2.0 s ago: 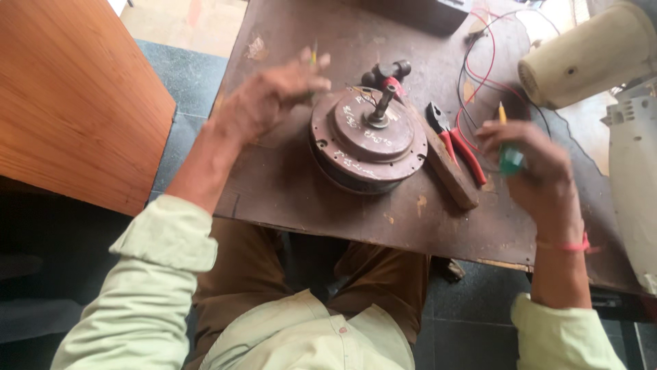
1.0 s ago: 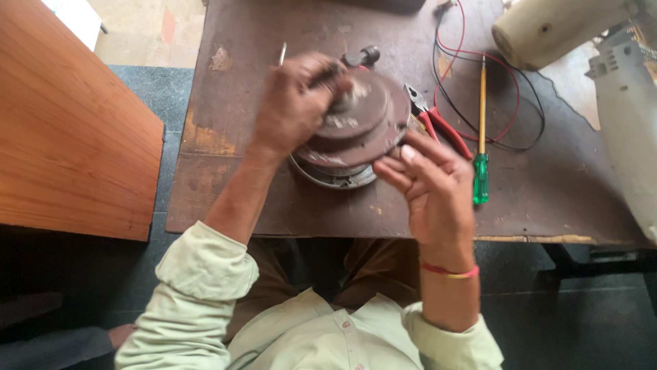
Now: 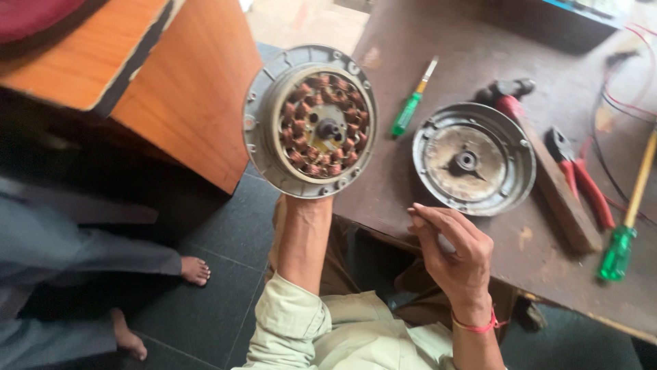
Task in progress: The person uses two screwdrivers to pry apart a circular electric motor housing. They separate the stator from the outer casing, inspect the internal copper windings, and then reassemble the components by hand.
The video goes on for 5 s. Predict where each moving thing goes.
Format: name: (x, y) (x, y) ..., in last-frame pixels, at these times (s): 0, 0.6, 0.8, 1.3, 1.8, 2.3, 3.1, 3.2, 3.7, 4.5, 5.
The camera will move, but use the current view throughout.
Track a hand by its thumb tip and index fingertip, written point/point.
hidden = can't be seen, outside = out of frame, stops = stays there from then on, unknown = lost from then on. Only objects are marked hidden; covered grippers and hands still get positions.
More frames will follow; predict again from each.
brown motor cover with copper-wound stator: (312, 121) (299, 127) (299, 126) (295, 120) (298, 121) (295, 125) (308, 130) (311, 129) (315, 130) (337, 141) (368, 151)
left hand: (280, 117)/(297, 101) (264, 129)/(279, 105) (264, 131)/(279, 105) (261, 141)/(272, 110) (261, 143)/(273, 113) (260, 133)/(275, 103) (274, 124)/(293, 99) (274, 123)/(294, 98) (278, 126)/(300, 105) (307, 132)/(333, 120) (307, 134)/(329, 137)
right hand: (422, 218)/(422, 204) (415, 220)/(415, 207) (415, 219)/(415, 207) (418, 216)/(416, 205) (418, 215)/(417, 205) (416, 214)/(415, 204) (396, 208)/(394, 184) (378, 197)/(379, 165) (360, 184)/(363, 150) (375, 162)/(394, 139) (337, 231)/(417, 112)

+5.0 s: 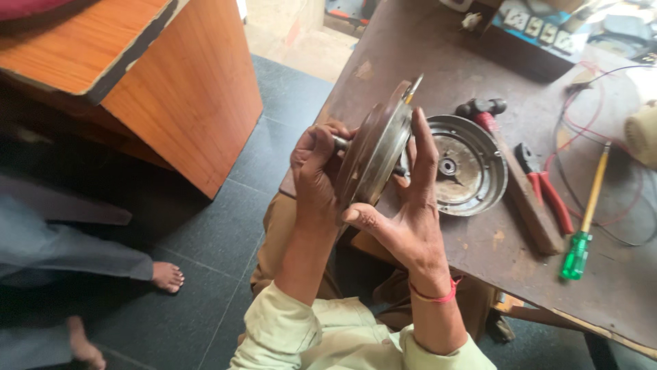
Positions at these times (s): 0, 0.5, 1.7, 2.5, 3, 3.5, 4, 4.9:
brown motor cover with copper-wound stator: (376, 150) (427, 194) (405, 178) (382, 165) (375, 158) (414, 124) (396, 142) (313, 139)
left hand: (317, 132)/(337, 137) (396, 176)/(382, 155) (380, 181)/(351, 117) (350, 164)/(326, 113) (353, 156)/(306, 95) (340, 179)/(332, 133) (387, 190)/(385, 176) (262, 146)/(289, 111)
right hand: (350, 220)/(424, 117) (439, 232)/(469, 158) (387, 227)/(454, 133) (368, 210)/(426, 119) (371, 202)/(415, 115) (450, 155)/(444, 114) (395, 186)/(416, 158) (421, 199)/(437, 175)

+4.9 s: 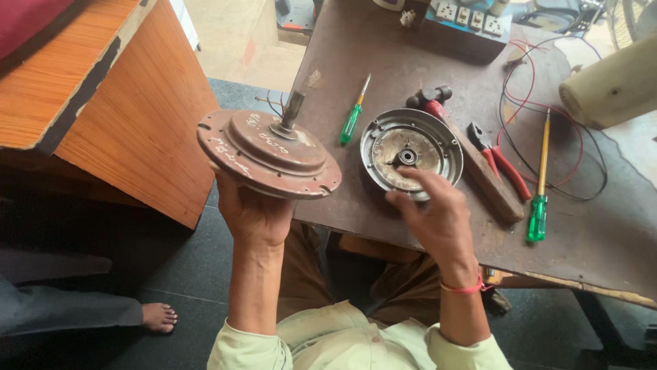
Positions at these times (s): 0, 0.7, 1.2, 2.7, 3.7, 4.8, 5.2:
brown motor cover with copper-wound stator: (270, 153) (281, 170) (291, 181) (436, 137) (423, 149) (424, 148) (429, 147)
round silver motor end cover: (411, 155) (435, 61) (370, 35) hidden (364, 46) stops
left hand: (216, 169)/(243, 128) (230, 167)/(260, 139) (245, 167)/(283, 147) (473, 153)/(454, 97) (375, 115)/(378, 104) (380, 108)/(384, 103) (381, 110)/(384, 103)
right hand: (389, 194)/(401, 169) (430, 100)/(434, 91) (374, 71)/(371, 58) (494, 154)/(488, 139) (479, 159)/(485, 136) (477, 160)/(480, 140) (484, 153)/(484, 137)

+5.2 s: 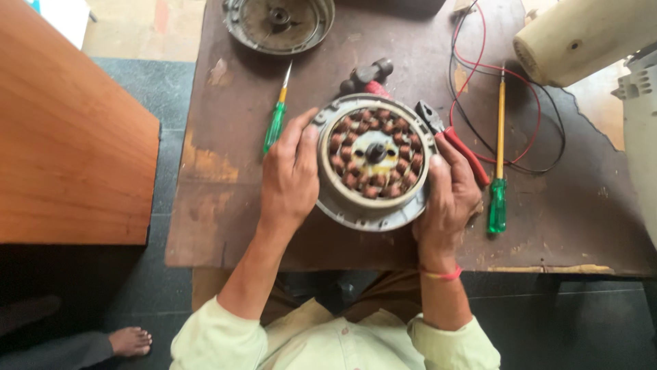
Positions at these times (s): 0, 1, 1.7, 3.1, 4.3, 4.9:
brown motor cover with copper-wound stator: (374, 160) (366, 161) (270, 198) (274, 206) (270, 213) (270, 217)
left hand: (307, 128)/(312, 113) (302, 133)/(304, 113) (190, 194)/(193, 167) (192, 200)/(196, 178) (197, 205)/(205, 187) (199, 214)/(203, 185)
right hand: (438, 159)/(436, 135) (431, 161)/(423, 140) (338, 179)/(336, 157) (332, 183)/(325, 163) (330, 192)/(324, 167) (330, 189)/(321, 170)

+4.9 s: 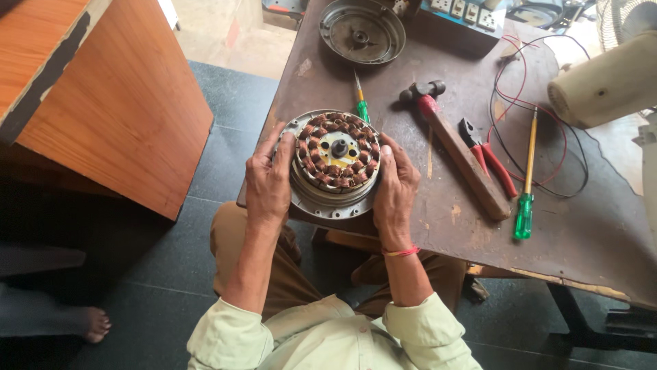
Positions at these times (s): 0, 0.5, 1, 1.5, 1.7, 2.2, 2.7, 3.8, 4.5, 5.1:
brown motor cover with copper-wound stator: (333, 162) (326, 166) (329, 170) (322, 174) (325, 172) (327, 172) (324, 173) (359, 168) (446, 176) (446, 170)
left hand: (288, 136)/(283, 126) (288, 139)/(283, 128) (284, 141)/(286, 132) (276, 148)/(283, 138) (271, 148)/(274, 146) (278, 156)/(276, 145) (283, 147)/(287, 136) (348, 163)/(339, 130) (395, 196)/(391, 151) (393, 167)/(401, 163)
right hand: (387, 149)/(379, 136) (342, 152)/(342, 141) (357, 150)/(350, 144) (345, 158)/(340, 145) (351, 162)/(346, 151) (347, 160)/(346, 153) (338, 173)/(338, 159) (362, 177)/(381, 117) (475, 171)/(476, 144) (457, 168)/(480, 153)

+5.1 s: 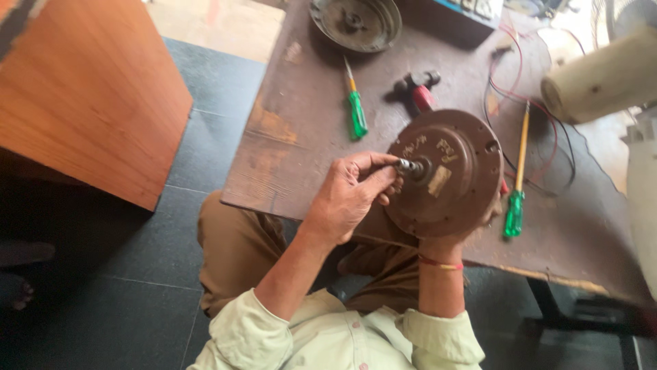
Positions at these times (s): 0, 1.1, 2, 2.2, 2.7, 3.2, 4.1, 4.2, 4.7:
brown motor cover with copper-wound stator: (442, 175) (442, 175) (414, 179) (413, 182) (414, 195) (430, 197) stops
left hand: (393, 173)/(401, 168) (403, 172)/(405, 163) (372, 164)/(380, 157) (380, 164)/(392, 156) (399, 145)/(408, 121) (430, 180)/(450, 157) (437, 169)/(437, 154) (435, 171)/(438, 155) (425, 183)/(449, 160)
right hand: (454, 173)/(476, 159) (421, 175)/(449, 160) (437, 183)/(468, 161) (445, 181)/(461, 156) (451, 183)/(440, 159) (458, 183)/(440, 161) (461, 182)/(445, 158) stops

